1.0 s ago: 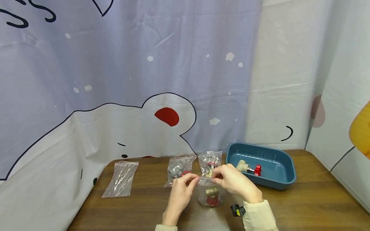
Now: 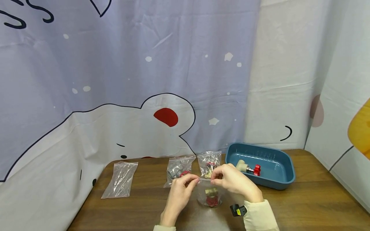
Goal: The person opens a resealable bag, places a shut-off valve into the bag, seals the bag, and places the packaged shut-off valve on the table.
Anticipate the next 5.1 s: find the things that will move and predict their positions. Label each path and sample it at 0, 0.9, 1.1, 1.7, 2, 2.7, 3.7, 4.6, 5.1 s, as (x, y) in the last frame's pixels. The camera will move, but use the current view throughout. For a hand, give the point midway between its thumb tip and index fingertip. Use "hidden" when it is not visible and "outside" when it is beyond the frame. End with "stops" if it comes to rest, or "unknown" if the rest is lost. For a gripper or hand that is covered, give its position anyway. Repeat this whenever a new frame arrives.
right hand: (211, 181) (212, 182) (213, 183) (214, 182) (213, 181) (213, 181) (217, 183) (220, 183) (222, 183)

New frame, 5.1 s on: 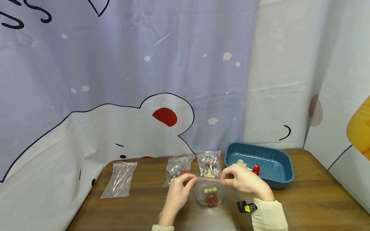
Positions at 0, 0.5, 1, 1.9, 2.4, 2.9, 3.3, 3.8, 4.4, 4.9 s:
clear zip bag containing a brass valve with red handle: (210, 193) (209, 193) (208, 194) (169, 172) (153, 169) (153, 174) stops
clear resealable plastic bag: (119, 180) (119, 180) (119, 180) (119, 180) (119, 180) (119, 180) (119, 180) (119, 180) (120, 180) (125, 185)
left hand: (197, 178) (198, 178) (205, 192) (168, 167) (152, 165) (152, 169) (153, 167) (144, 164) (118, 173) (123, 173)
right hand: (220, 183) (218, 187) (210, 191) (174, 167) (157, 167) (158, 172) (156, 171) (155, 167) (147, 162) (147, 159)

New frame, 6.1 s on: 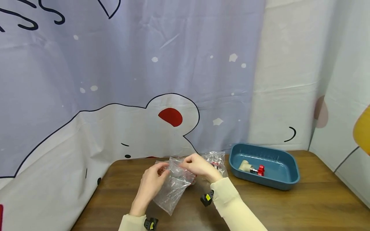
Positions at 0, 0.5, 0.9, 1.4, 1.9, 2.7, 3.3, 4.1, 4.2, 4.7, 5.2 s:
clear resealable plastic bag: (173, 186) (194, 190) (206, 195) (206, 199) (206, 201) (205, 197) (207, 198) (203, 195) (203, 195) (203, 196) (206, 198)
left hand: (169, 167) (190, 173) (203, 184) (204, 188) (202, 191) (196, 182) (199, 192) (195, 189) (195, 189) (195, 190) (198, 191)
right hand: (183, 168) (201, 174) (212, 179) (216, 180) (215, 181) (216, 181) (215, 182) (225, 171) (228, 170) (251, 164) (271, 157)

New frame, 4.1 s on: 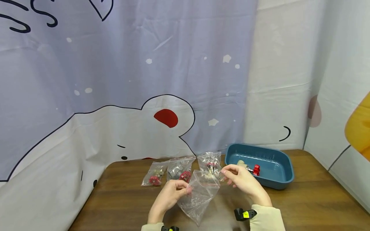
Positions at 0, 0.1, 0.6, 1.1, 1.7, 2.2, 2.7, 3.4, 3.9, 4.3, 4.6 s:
white shut-off valve with red handwheel: (248, 168) (248, 168) (248, 168) (248, 168) (248, 168) (248, 168) (244, 167) (241, 153) (233, 148) (214, 161) (206, 167)
right hand: (221, 171) (224, 170) (247, 164) (266, 156) (261, 159) (251, 162) (249, 163) (245, 147) (236, 140) (218, 151) (210, 158)

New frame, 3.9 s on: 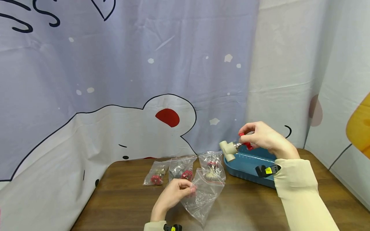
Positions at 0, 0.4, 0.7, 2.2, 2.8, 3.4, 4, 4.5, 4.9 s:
clear resealable plastic bag: (204, 195) (203, 195) (202, 195) (201, 199) (200, 196) (203, 198) (210, 199) (210, 200) (210, 196)
white shut-off valve with red handwheel: (236, 146) (218, 159) (210, 165) (201, 188) (200, 189) (204, 192) (209, 196) stops
left hand: (196, 189) (194, 189) (194, 189) (202, 181) (198, 177) (202, 182) (202, 181) (199, 184) (196, 178)
right hand: (238, 139) (221, 150) (212, 157) (197, 178) (204, 168) (214, 179) (215, 179) (215, 180) (218, 175)

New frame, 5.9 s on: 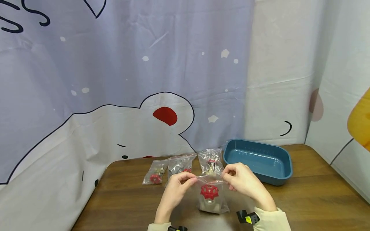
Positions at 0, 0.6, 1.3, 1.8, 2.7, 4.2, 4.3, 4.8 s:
right hand: (222, 176) (206, 179) (209, 178) (199, 180) stops

